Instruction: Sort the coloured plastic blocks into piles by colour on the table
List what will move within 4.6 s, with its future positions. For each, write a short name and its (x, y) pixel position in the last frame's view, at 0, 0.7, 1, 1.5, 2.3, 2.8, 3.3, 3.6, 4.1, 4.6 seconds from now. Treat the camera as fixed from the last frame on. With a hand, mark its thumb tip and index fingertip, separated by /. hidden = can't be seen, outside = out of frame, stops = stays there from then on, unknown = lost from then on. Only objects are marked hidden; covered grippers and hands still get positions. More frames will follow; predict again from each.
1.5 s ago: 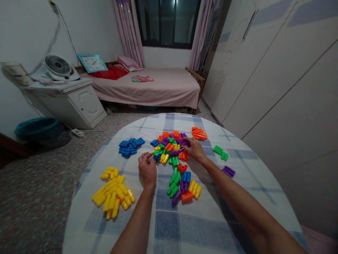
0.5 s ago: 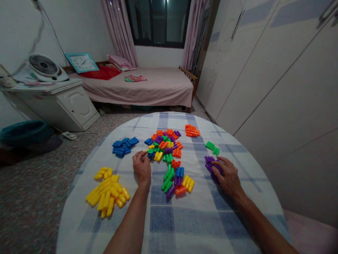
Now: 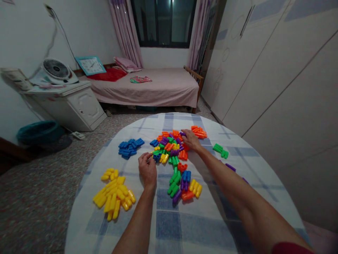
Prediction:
small bunch of purple blocks: (183, 134) (181, 137) (180, 139) (245, 163) (249, 181) stops
blue block: (157, 158) (157, 158) (157, 158) (157, 158) (157, 158) (157, 159) (156, 160) (154, 162) (128, 147) hidden
left hand: (151, 158)/(153, 154) (152, 158)/(153, 154) (151, 158)/(153, 154) (152, 159)/(154, 154) (152, 159)/(154, 154) (161, 157)/(159, 154) (149, 155)/(151, 155) (149, 155)/(152, 156) (132, 146)/(130, 142) (132, 144)/(132, 140)
right hand: (183, 137)/(181, 131) (187, 137)/(184, 135) (179, 140)/(179, 141) (244, 156)/(238, 156) (224, 168)/(217, 166) (202, 174)/(196, 171) (201, 175)/(194, 172) stops

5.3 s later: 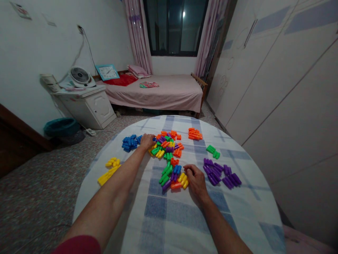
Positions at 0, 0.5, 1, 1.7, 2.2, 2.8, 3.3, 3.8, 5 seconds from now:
blue block: (155, 139) (141, 139) (141, 140) hidden hidden hidden hidden hidden hidden
blue block: (177, 169) (177, 169) (177, 169) (177, 169) (177, 169) (179, 173) (175, 173) (188, 173) (190, 173)
orange block: (176, 186) (176, 186) (176, 186) (176, 186) (176, 186) (174, 190) (172, 197) stops
purple block: (174, 176) (174, 176) (174, 176) (174, 176) (173, 175) (172, 171) (168, 170) (160, 165) (160, 166)
left hand: (154, 142)/(155, 139) (139, 137)/(139, 135) (152, 157)/(154, 153) (156, 163)/(159, 159) (171, 170)/(171, 165) (175, 177)/(174, 170) (172, 170)/(174, 167) (158, 160)/(160, 160) (155, 158)/(158, 159)
right hand: (189, 171)/(184, 169) (189, 171)/(183, 169) (188, 170)/(183, 168) (181, 175)/(180, 170) (184, 174)/(181, 169) (179, 175)/(177, 169) (173, 178)/(172, 166) (185, 174)/(185, 168) (163, 176)/(167, 165)

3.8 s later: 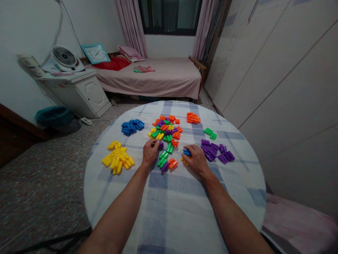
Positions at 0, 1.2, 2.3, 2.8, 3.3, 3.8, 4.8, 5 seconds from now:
bunch of green blocks: (165, 156) (164, 158) (169, 152) (179, 140) hidden hidden (223, 133) (223, 133)
left hand: (159, 141)/(160, 141) (155, 140)/(158, 141) (156, 139)/(159, 141) (161, 141)/(164, 142) (150, 136)/(155, 138) (153, 139)/(155, 137) stops
right hand: (184, 153)/(184, 148) (164, 156)/(167, 146) (171, 156)/(172, 154) (182, 140)/(181, 138) unknown

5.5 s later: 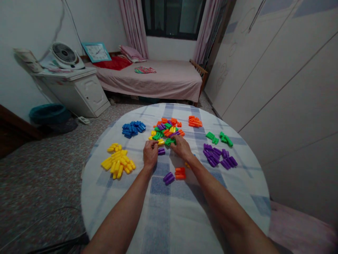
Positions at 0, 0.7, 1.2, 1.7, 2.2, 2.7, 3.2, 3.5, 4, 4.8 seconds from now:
purple block: (169, 179) (169, 179) (169, 179) (169, 179) (169, 179) (169, 179) (169, 179) (169, 179) (181, 171) (200, 160)
purple block: (162, 151) (162, 151) (162, 151) (162, 151) (162, 151) (164, 151) (166, 154) (170, 160) (168, 161) (197, 151)
small bunch of green blocks: (169, 142) (169, 146) (172, 147) (220, 133) (218, 135) (220, 137) (220, 137) (220, 137) (220, 137) hidden
left hand: (156, 144)/(159, 143) (163, 142)/(162, 142) (168, 146)/(168, 140) (155, 142)/(157, 139) (153, 143)/(155, 140) (167, 150)/(168, 148) (173, 154)/(173, 149) (165, 144)/(167, 146) stops
right hand: (173, 143)/(171, 139) (172, 144)/(170, 140) (172, 146)/(170, 143) (219, 133)/(218, 130) (221, 134)/(219, 132) (201, 156)/(197, 151) (197, 156)/(193, 153) (186, 162)/(182, 157) (161, 180)/(162, 165) (198, 153)/(194, 148)

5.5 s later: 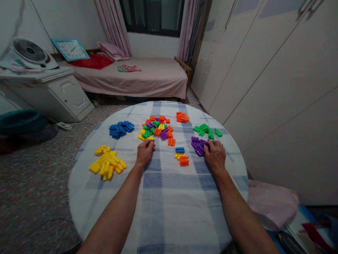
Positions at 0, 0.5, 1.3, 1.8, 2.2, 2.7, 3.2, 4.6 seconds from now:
blue block: (180, 150) (175, 151) (203, 146) (206, 151) stops
yellow block: (180, 156) (180, 156) (180, 156) (180, 156) (180, 156) (180, 156) (185, 164) (157, 146)
orange block: (184, 161) (184, 161) (184, 161) (184, 161) (184, 161) (184, 161) (179, 164) (175, 145)
left hand: (154, 142)/(155, 141) (154, 142)/(155, 141) (154, 142)/(155, 141) (154, 143)/(156, 141) (156, 146)/(158, 144) (159, 157)/(162, 155) (181, 167)/(181, 162) (158, 147)/(155, 142)
right hand: (206, 145)/(206, 142) (177, 150)/(175, 145) (203, 148)/(201, 143) (188, 144)/(184, 141) (185, 144)/(181, 141) (184, 144)/(180, 142) stops

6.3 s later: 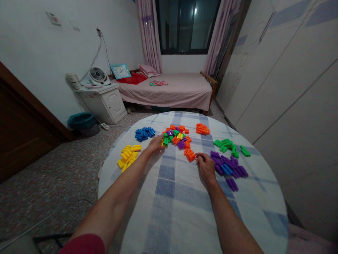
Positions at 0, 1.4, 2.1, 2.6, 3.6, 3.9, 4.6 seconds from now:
orange block: (191, 156) (191, 156) (187, 152) (202, 133) hidden hidden hidden
yellow block: (163, 143) (144, 160) stops
orange block: (187, 152) (187, 152) (188, 148) (203, 131) hidden hidden hidden
orange block: (186, 131) (186, 131) (186, 131) (186, 131) (183, 129) (190, 124) (189, 126)
left hand: (165, 146)/(165, 136) (172, 143)/(175, 146) (176, 145)/(178, 149) stops
right hand: (199, 158)/(195, 156) (200, 158)/(196, 156) (184, 155)/(188, 152) (200, 135)/(204, 132) (184, 132)/(182, 128) (190, 128)/(189, 125) (189, 146)/(185, 139)

